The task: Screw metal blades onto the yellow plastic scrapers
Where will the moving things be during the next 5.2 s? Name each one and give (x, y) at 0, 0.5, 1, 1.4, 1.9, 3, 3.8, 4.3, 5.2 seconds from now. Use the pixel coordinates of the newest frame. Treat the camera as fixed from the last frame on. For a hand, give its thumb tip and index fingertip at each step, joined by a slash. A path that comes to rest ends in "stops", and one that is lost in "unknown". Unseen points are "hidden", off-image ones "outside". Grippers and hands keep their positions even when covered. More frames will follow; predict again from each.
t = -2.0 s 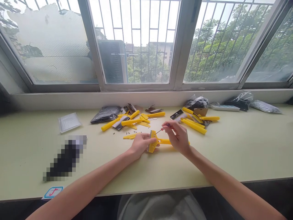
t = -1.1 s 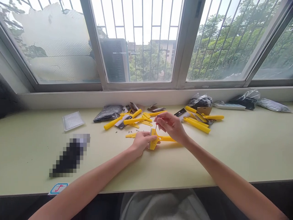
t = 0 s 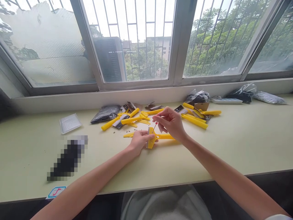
right hand: (156, 116)/(159, 118) (155, 117)/(157, 117) (156, 118)/(154, 116) (157, 117)/(153, 117) (156, 119)/(153, 120) stops

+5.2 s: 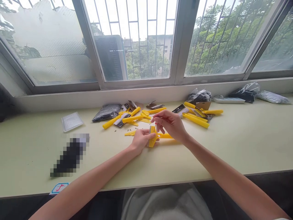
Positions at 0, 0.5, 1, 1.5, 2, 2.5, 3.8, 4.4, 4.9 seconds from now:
small screwdriver: (156, 123) (157, 123) (158, 123) (155, 122) (157, 122) (163, 117) (162, 123) (160, 124) (160, 125)
left hand: (160, 134)/(156, 135) (159, 134)/(157, 134) (160, 134)/(157, 134) (158, 132)/(155, 132) (157, 132)/(155, 132) (158, 131)/(156, 130) (159, 145)/(155, 126) (160, 145)/(153, 135) (161, 144)/(154, 139)
right hand: (156, 119)/(155, 119) (154, 122)/(162, 122) (154, 122)/(162, 120) (158, 119)/(153, 119) (155, 121)/(161, 122) (170, 108)/(170, 112) (168, 111)/(167, 115) (162, 116)/(162, 119) (162, 116)/(162, 120)

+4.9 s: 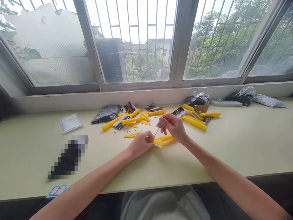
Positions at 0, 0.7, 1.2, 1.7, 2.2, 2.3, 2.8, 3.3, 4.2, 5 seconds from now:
yellow plastic scraper with metal blade: (161, 140) (161, 139) (162, 140) (162, 136) (162, 136) (162, 136) (163, 137) (162, 136) (163, 137) (167, 142)
small screwdriver: (159, 127) (159, 127) (160, 127) (171, 121) (187, 136) (188, 136) (189, 136) (188, 132) (168, 131) (132, 119)
left hand: (160, 146)/(153, 141) (159, 145)/(154, 141) (157, 145)/(152, 143) (152, 142)/(151, 142) (159, 143)/(154, 145) (160, 143)/(153, 145) (161, 145)/(153, 146) (161, 144)/(151, 146) (155, 141)/(157, 141) (155, 145)/(160, 142)
right hand: (161, 118)/(161, 122) (161, 118)/(161, 122) (162, 117)/(162, 121) (170, 117)/(167, 119) (163, 148)/(163, 143) (163, 146)/(163, 145) (167, 144)/(160, 147) (166, 145)/(160, 145) (164, 127)/(163, 131) (127, 110)/(134, 116)

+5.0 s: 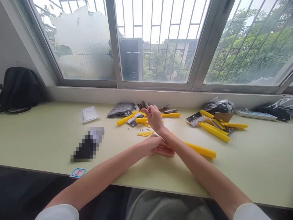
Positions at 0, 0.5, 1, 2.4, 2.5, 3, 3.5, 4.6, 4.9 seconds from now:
yellow plastic scraper with metal blade: (182, 147) (181, 147) (179, 142) (177, 145) (176, 144) (177, 142) (176, 143) (179, 142) (179, 142)
small screwdriver: (148, 117) (150, 117) (164, 110) (154, 122) (155, 125) (160, 124) (160, 125) (190, 138) (185, 131)
right hand: (144, 108)/(149, 115) (146, 112)/(152, 117) (163, 103)/(166, 110) (153, 122)/(152, 123) (156, 124)/(153, 124) (161, 123)/(160, 127) (161, 124)/(160, 129) (191, 137)/(188, 138) (187, 134)/(184, 134)

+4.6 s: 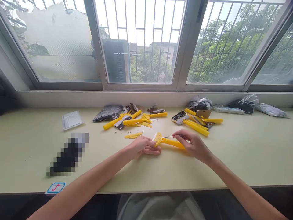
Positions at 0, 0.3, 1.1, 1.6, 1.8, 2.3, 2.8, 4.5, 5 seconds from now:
yellow plastic scraper with metal blade: (165, 141) (165, 141) (159, 140) (160, 139) (160, 137) (163, 134) (165, 134) (167, 140) (176, 142)
small screwdriver: (174, 136) (170, 130) (162, 139) (162, 138) (162, 140) (162, 143) (164, 145) (163, 118) (156, 126)
left hand: (158, 143)/(159, 145) (158, 143)/(159, 145) (160, 145)/(159, 146) (161, 144)/(159, 146) (163, 143)/(160, 146) (164, 142)/(162, 144) (165, 142)/(164, 144) (156, 143)/(158, 143) (162, 149)/(165, 149)
right hand: (175, 135)/(173, 137) (171, 133)/(169, 133) (158, 141)/(156, 142) (157, 143)/(158, 144) (158, 143)/(160, 144) (161, 141)/(161, 144) (166, 141)/(163, 143) (169, 112)/(165, 118) (159, 121)/(156, 124)

